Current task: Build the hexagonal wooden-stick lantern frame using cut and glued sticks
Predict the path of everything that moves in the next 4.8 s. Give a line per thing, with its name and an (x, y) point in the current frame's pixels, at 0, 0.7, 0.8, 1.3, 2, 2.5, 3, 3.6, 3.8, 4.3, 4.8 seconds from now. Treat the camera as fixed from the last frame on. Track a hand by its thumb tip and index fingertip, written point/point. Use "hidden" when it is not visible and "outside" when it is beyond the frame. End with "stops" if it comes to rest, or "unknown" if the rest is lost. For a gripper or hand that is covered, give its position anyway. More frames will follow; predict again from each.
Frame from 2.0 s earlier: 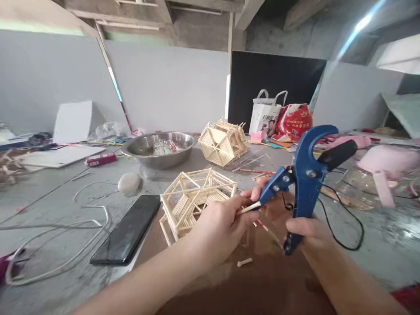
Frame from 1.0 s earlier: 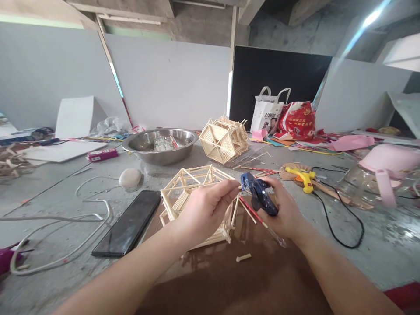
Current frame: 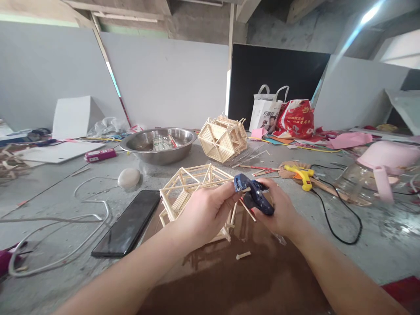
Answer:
blue-handled cutter: (253, 193) (254, 193) (252, 192) (263, 178) (272, 213) stops
thin wooden stick: (241, 191) (237, 188) (236, 185) (219, 189) (221, 195) (212, 188) (211, 190) (210, 191) (211, 193) (212, 192) (213, 188)
left hand: (236, 198)/(241, 200) (235, 195)/(239, 201) (236, 193)/(238, 199) (219, 190)/(223, 192) (218, 198)/(224, 201) (194, 184)/(212, 175) (198, 180)/(205, 178) (198, 177)/(198, 180) (202, 182)/(203, 186) (204, 183)/(201, 188) (200, 177)/(200, 176)
right hand: (257, 208)/(255, 183) (256, 210)/(254, 194) (255, 208)/(253, 198) (263, 190)/(273, 185) (224, 202)/(228, 205) (214, 207)/(226, 213) (218, 208)/(229, 210) (220, 212)/(232, 213) (220, 212)/(232, 214) (221, 210)/(230, 214) (223, 206)/(231, 209)

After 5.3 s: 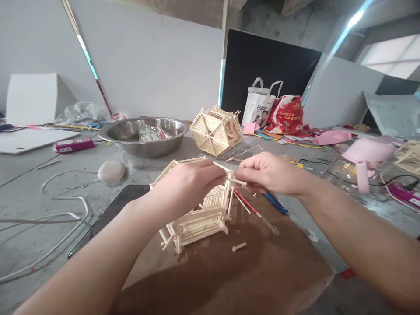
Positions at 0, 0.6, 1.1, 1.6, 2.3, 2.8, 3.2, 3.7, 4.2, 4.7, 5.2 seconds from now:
yellow hot glue gun: (291, 168) (291, 167) (298, 150) (299, 174) (287, 184) (285, 184) (287, 183) (287, 184) (278, 202) stops
thin wooden stick: (235, 181) (204, 175) (209, 181) (212, 179) (218, 176) (217, 176) (218, 176) (218, 177) (214, 187) (215, 191) (215, 193)
left hand: (221, 180)/(225, 181) (213, 179)/(211, 181) (210, 188)/(208, 189) (212, 183)/(202, 188) (212, 179)/(197, 191) (212, 178)/(197, 192) (213, 178)/(197, 191) (213, 180)/(199, 189) (213, 193)/(207, 194) stops
right hand: (237, 174)/(243, 187) (290, 172)/(297, 177) (293, 160)/(289, 159) (296, 195)/(285, 191) (273, 201)/(268, 196) (271, 202)/(267, 193) (273, 200)/(264, 187) (273, 203)/(266, 193) (273, 221)/(273, 225) stops

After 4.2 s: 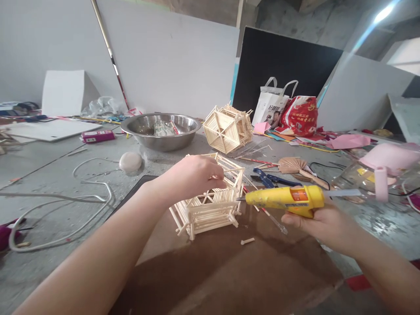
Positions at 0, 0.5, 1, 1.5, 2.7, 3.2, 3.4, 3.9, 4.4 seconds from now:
yellow hot glue gun: (289, 199) (290, 200) (291, 200) (292, 197) hidden (301, 169) stops
thin wooden stick: (226, 180) (227, 185) (227, 186) (228, 187) (230, 178) (228, 177) (226, 183) (219, 179) (217, 176)
left hand: (226, 185)/(219, 187) (226, 186)/(219, 187) (227, 188)/(219, 188) (227, 189)/(220, 190) (229, 190)/(221, 192) (229, 191)/(220, 192) (227, 189)/(216, 193) (212, 177)/(225, 174) (202, 172)/(210, 169)

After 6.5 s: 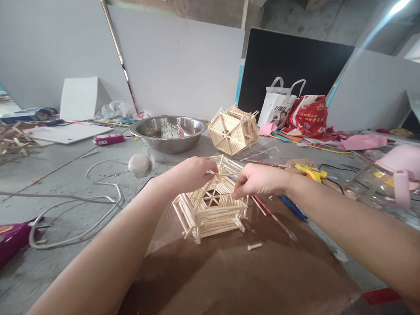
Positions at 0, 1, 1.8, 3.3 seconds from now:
left hand: (210, 174)/(217, 176) (210, 174)/(217, 176) (204, 166)/(207, 167) (191, 150)/(193, 150)

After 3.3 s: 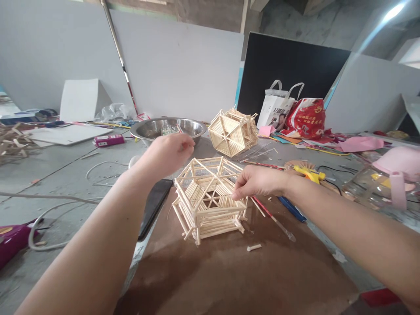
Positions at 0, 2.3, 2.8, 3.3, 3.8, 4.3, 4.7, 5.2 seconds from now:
yellow hot glue gun: (310, 173) (314, 143) (252, 161) (249, 164) (249, 165) (248, 166) (247, 165) (246, 163)
thin wooden stick: (225, 185) (229, 196) stops
left hand: (192, 151)/(193, 152) (209, 188)/(193, 200) (208, 186)/(192, 197) (203, 175)/(207, 176) (207, 180)/(214, 171) (210, 180)/(217, 173) stops
right hand: (234, 201)/(240, 201) (304, 156)/(298, 152) (251, 173)/(253, 182) (251, 177)/(256, 187) (250, 179)/(244, 179) (250, 179)/(251, 182) (248, 179)/(243, 179) (246, 178)/(238, 173)

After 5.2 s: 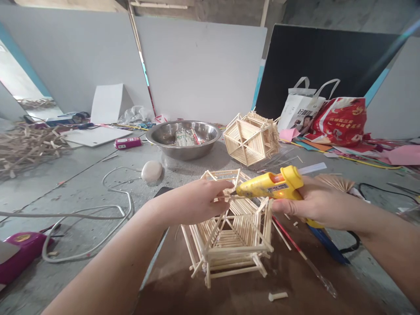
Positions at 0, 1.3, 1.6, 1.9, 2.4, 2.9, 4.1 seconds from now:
yellow hot glue gun: (274, 186) (273, 188) (279, 189) (272, 187) (284, 192) (282, 194) (281, 193)
right hand: (274, 205)/(261, 194) (271, 208)/(258, 196) (279, 209)/(267, 200) (268, 207)/(257, 195) (286, 211)/(275, 204) (283, 215)/(266, 198) (278, 213)/(267, 205)

